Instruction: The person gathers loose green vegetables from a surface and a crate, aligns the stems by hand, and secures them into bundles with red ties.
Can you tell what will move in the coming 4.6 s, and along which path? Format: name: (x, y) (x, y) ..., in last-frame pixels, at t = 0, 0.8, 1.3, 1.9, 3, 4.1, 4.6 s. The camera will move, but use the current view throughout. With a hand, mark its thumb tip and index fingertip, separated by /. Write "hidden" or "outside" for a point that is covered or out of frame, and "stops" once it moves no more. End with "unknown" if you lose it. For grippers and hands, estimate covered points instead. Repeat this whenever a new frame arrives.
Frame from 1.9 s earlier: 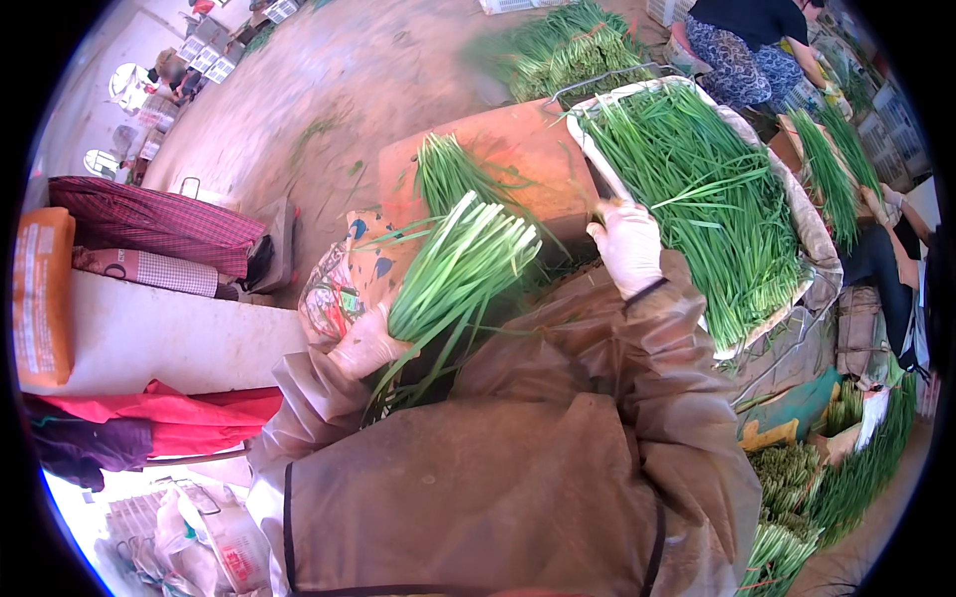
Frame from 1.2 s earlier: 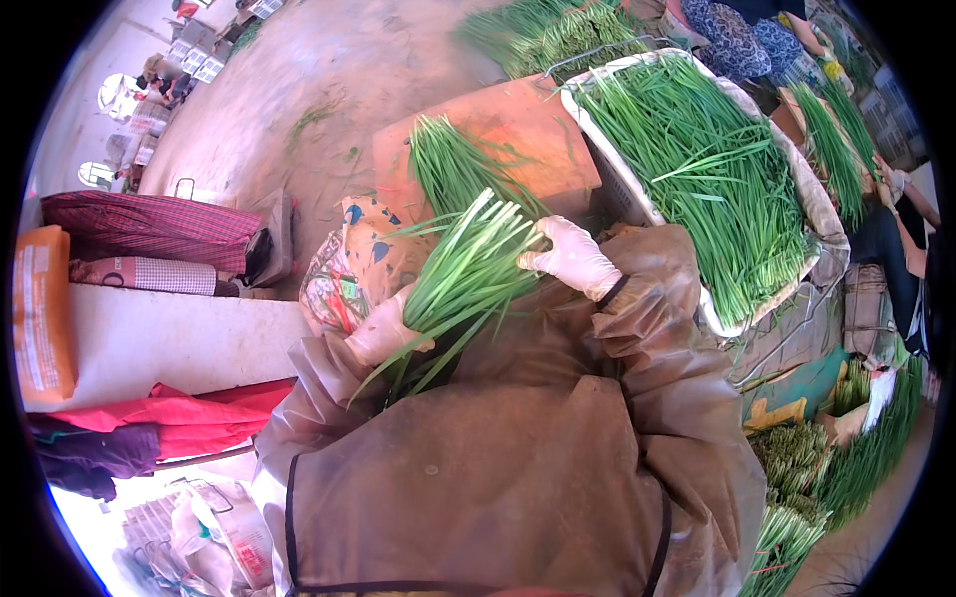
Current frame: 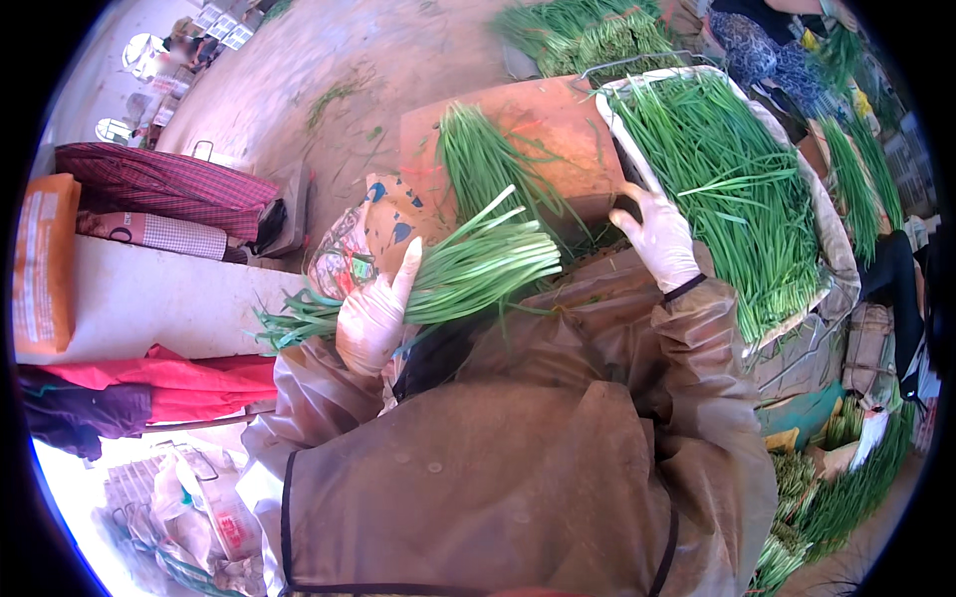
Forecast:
bunch of green chives: (456, 278) (468, 288) (460, 237) (416, 235) (456, 263) (485, 276) (488, 276)
left hand: (396, 293)/(415, 241) (437, 294)/(448, 225) (443, 314)/(428, 250) (395, 329)/(458, 285) (415, 333)/(493, 305) (424, 325)/(502, 314) (430, 339)/(502, 330)
right hand: (616, 215)/(631, 193) (477, 261)/(484, 253) (637, 242)/(633, 222) (517, 205)/(515, 169) (500, 241)/(501, 211) (537, 222)/(540, 205) (569, 227)/(557, 204)

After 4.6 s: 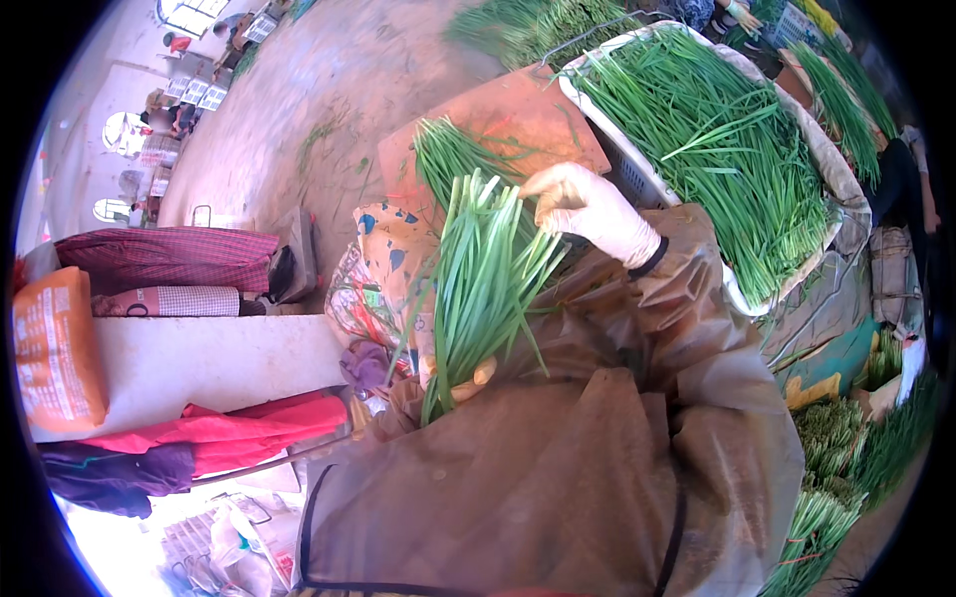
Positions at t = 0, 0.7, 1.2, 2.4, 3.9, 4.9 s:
bunch of green chives: (478, 287) (479, 289) (488, 298) (586, 201) (549, 287) (495, 274)
left hand: (433, 359)/(503, 336) (439, 370)/(500, 347) (458, 386)/(509, 367) (501, 218)/(506, 153) (516, 214)/(536, 183) (431, 216)/(437, 197)
right hand: (545, 220)/(528, 200) (600, 181)/(591, 173) (517, 229)/(520, 216) (587, 255)/(578, 214) (551, 253)/(558, 230) (545, 290)/(514, 240)

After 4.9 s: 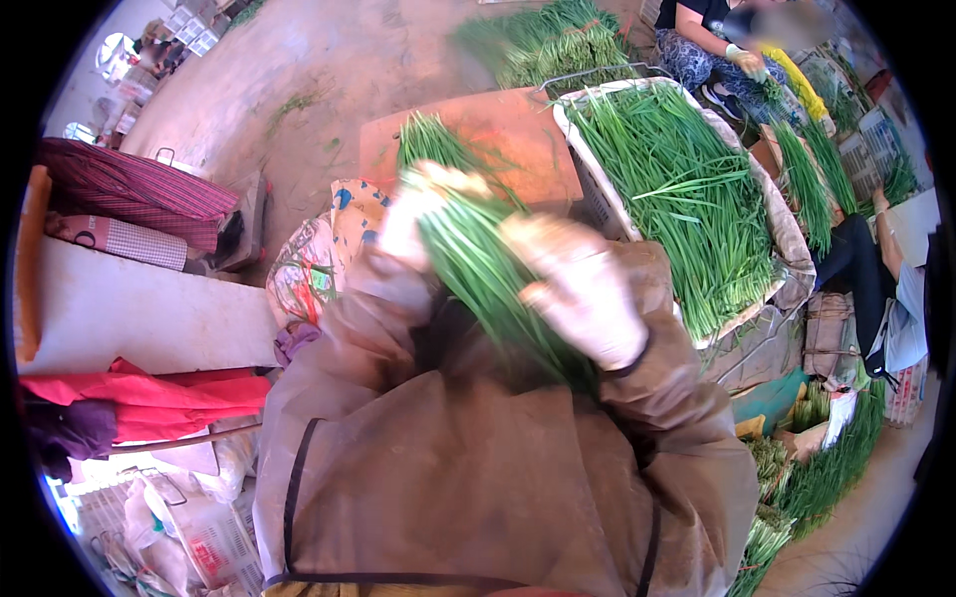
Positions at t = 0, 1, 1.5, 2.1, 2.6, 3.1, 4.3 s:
bunch of green chives: (481, 266) (426, 124) (448, 150) (405, 108) (436, 128) (448, 138) (527, 180)
left hand: (434, 197)/(443, 180) (317, 37)/(313, 19) (376, 76)/(363, 57) (248, 60)/(254, 58) (284, 43)/(293, 46) (299, 48)/(305, 53) (584, 326)/(581, 317)
right hand: (529, 289)/(516, 236) (681, 225)/(667, 216) (510, 289)/(478, 328) (622, 248)/(610, 226) (511, 233)/(524, 226) (506, 229)/(527, 230) (705, 234)/(697, 225)

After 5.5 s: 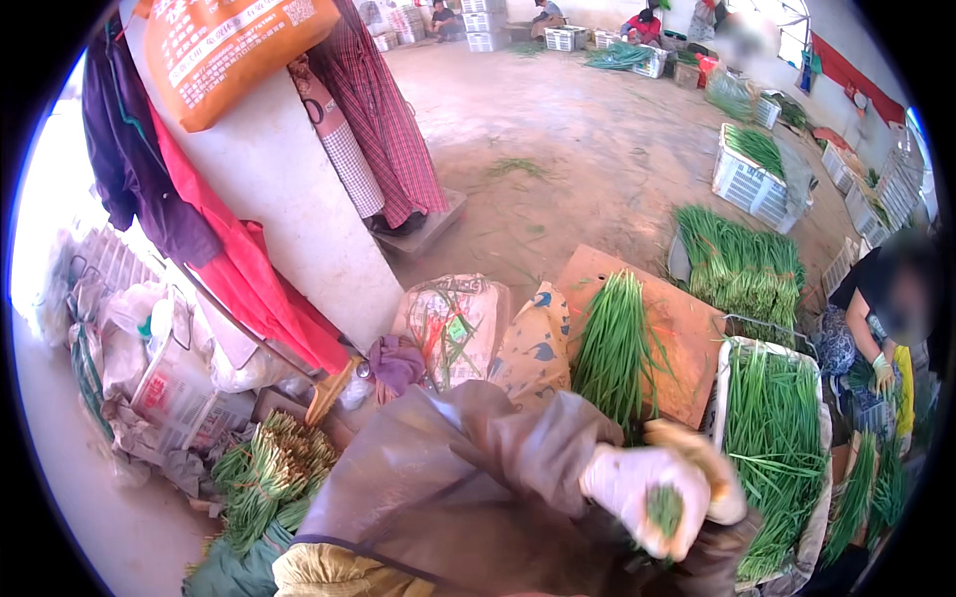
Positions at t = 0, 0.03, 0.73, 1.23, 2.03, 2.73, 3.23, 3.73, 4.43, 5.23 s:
bunch of green chives: (657, 519) (658, 505) (651, 344) (620, 328) hidden hidden hidden hidden hidden hidden
pile of aligned green chives: (615, 343) (615, 343) (615, 343) (607, 325) (627, 360) (638, 341) stops
bunch of green chives: hidden hidden hidden hidden hidden (744, 391) (724, 377) (717, 389) (777, 414) (757, 401)
left hand: (653, 548)/(666, 531) (661, 528)/(674, 509) (593, 290)/(581, 287) (607, 315)/(579, 310) (627, 357)/(605, 303) (618, 365)/(603, 308) (619, 373)/(604, 316) (617, 360)/(602, 308) (764, 433)/(774, 417) (729, 440)/(758, 412)
right hand: (694, 468)/(679, 435) (677, 468)/(654, 435) (642, 329)/(637, 317) (610, 326)/(646, 310) (653, 400)/(669, 387) (764, 369)/(772, 368) (713, 372)/(730, 373) (726, 360)/(729, 361) (770, 406)/(780, 394) (794, 346)/(794, 334)

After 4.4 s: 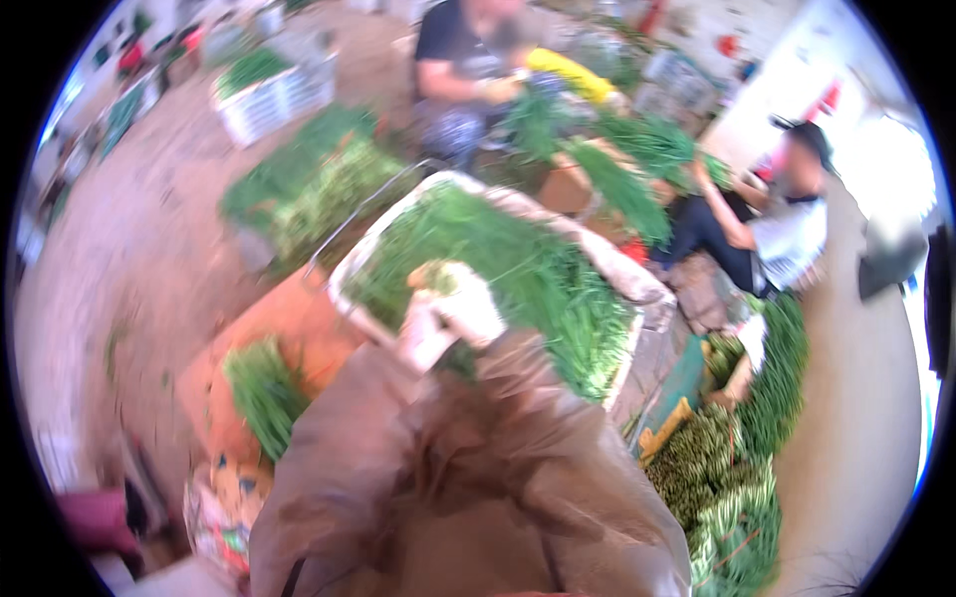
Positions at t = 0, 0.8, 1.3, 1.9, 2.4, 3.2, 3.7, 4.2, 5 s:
bunch of green chives: (444, 287) (354, 444) (348, 404) (358, 426) (344, 479) (279, 508) (319, 526) (328, 534) (336, 540)
left hand: (455, 310)/(449, 278) (385, 505)/(390, 397) (318, 371)/(341, 359) (327, 388)/(355, 378) (356, 573)/(359, 542) outside/(319, 571) outside/(345, 568) outside/(328, 558) (305, 577)/(283, 541)
right hand: (425, 298)/(422, 271) (273, 423)/(262, 391) (370, 462)/(352, 386) (353, 454)/(368, 423) (399, 351)/(358, 342) (378, 513)/(372, 527) (336, 483)/(336, 451) (346, 489)/(340, 472) (351, 503)/(342, 498)

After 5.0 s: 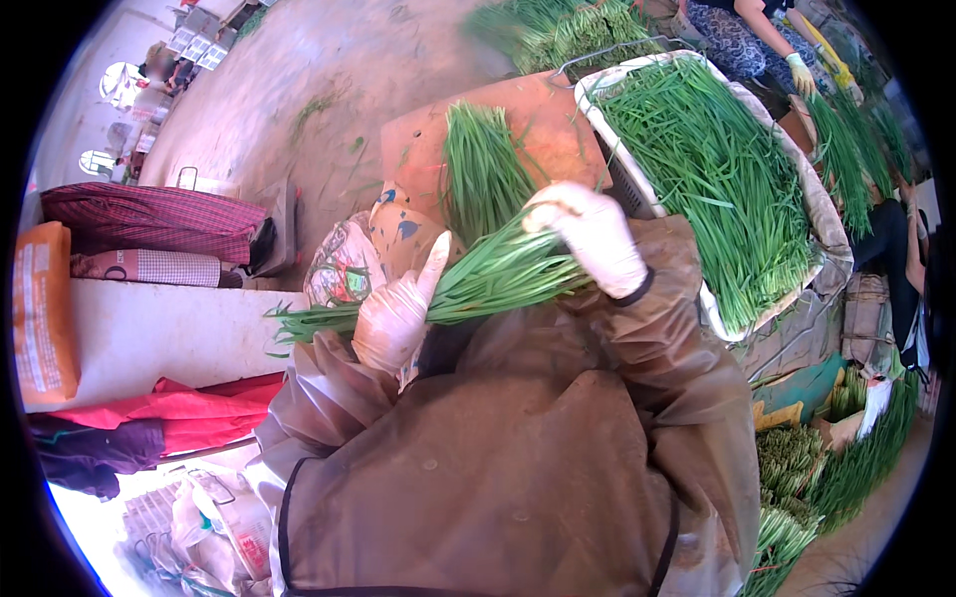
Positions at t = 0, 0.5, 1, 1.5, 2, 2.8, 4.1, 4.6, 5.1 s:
bunch of green chives: (481, 281) (459, 262) (476, 250) (477, 256) (476, 252) (453, 254) (468, 274) (459, 285) (466, 295)
left hand: (426, 299)/(439, 239) (428, 303)/(405, 237) (447, 290)/(421, 228) (447, 288)/(421, 230) (448, 291)/(413, 232) (431, 295)/(397, 235) (447, 371)/(459, 348) (440, 381)/(457, 353) (457, 378)/(469, 348)
right hand: (542, 214)/(534, 210) (584, 217)/(580, 197) (524, 230)/(556, 229) (574, 213)/(576, 214) (505, 223)/(532, 221) (641, 178)/(651, 183) (585, 174)/(597, 179) (519, 243)/(512, 232) (509, 222)/(524, 212)

